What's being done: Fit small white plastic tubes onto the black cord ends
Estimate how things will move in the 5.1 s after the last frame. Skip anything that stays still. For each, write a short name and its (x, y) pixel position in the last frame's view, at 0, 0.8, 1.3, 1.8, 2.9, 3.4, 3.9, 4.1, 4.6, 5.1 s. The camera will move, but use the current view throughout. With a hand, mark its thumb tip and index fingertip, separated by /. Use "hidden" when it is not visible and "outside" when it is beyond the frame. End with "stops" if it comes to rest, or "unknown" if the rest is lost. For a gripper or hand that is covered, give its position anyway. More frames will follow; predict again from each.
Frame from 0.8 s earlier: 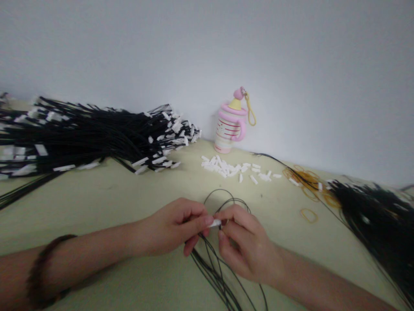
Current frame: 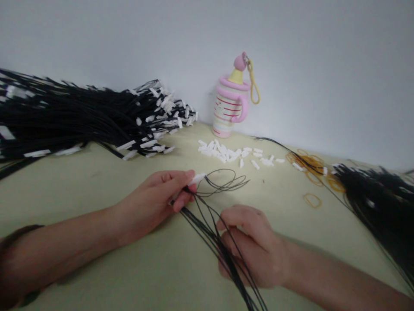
bunch of black cords with white tube tips: (202, 200) (210, 210) (211, 212) (211, 213) (213, 225) (213, 224) (211, 214) (210, 211) (203, 185) (216, 225)
left hand: (197, 175)/(198, 196) (208, 188)/(205, 210) (209, 191)/(206, 211) (211, 195)/(203, 215) (215, 212)/(204, 230) (214, 209)/(205, 228) (212, 208)/(204, 220) (206, 198)/(207, 212) (187, 162)/(193, 172) (216, 225)/(205, 242)
right hand: (228, 241)/(226, 251) (228, 211)/(230, 227) (228, 210)/(231, 225) (228, 212)/(229, 227) (224, 221)/(222, 229) (222, 222)/(221, 228) (223, 213)/(224, 219) (222, 211)/(217, 212) (241, 219)/(241, 223) (243, 170)/(235, 170)

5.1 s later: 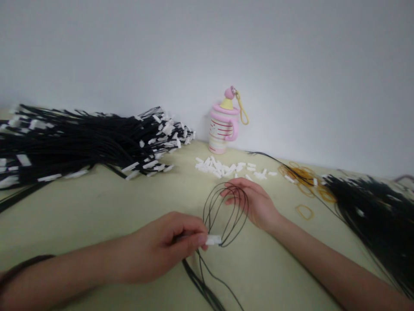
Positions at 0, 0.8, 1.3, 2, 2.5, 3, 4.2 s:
bunch of black cords with white tube tips: (212, 240) (204, 222) (203, 223) (201, 214) (200, 213) (202, 217) (202, 221)
left hand: (211, 240)/(202, 257) (206, 209)/(201, 224) (205, 207)/(201, 223) (198, 198)/(199, 215) (195, 193)/(197, 208) (196, 195)/(197, 212) (199, 201)/(199, 218)
right hand: (236, 186)/(229, 186) (209, 236)/(211, 238) (208, 252)/(205, 255) (287, 147)/(285, 144) (222, 222)/(233, 241) (222, 222)/(229, 238) (224, 226)/(225, 238)

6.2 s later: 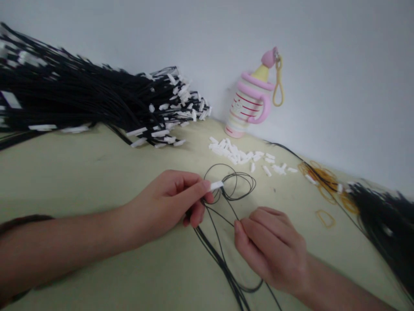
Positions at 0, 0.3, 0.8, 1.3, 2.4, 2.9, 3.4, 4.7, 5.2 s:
bunch of black cords with white tube tips: (217, 211) (217, 211) (216, 215) (219, 223) (221, 226) stops
left hand: (218, 184)/(214, 205) (218, 186)/(212, 207) (216, 190)/(213, 211) (221, 205)/(213, 225) (222, 210)/(212, 233) (222, 209)/(212, 232) (222, 209)/(211, 232) (223, 211)/(204, 238) (222, 213)/(203, 239)
right hand: (238, 223)/(238, 235) (238, 224)/(238, 234) (235, 229)/(236, 241) (233, 229)/(234, 241) (235, 235)/(237, 249) (238, 238)/(238, 246) (240, 239)/(239, 246) (237, 235)/(239, 245) (238, 235)/(239, 245)

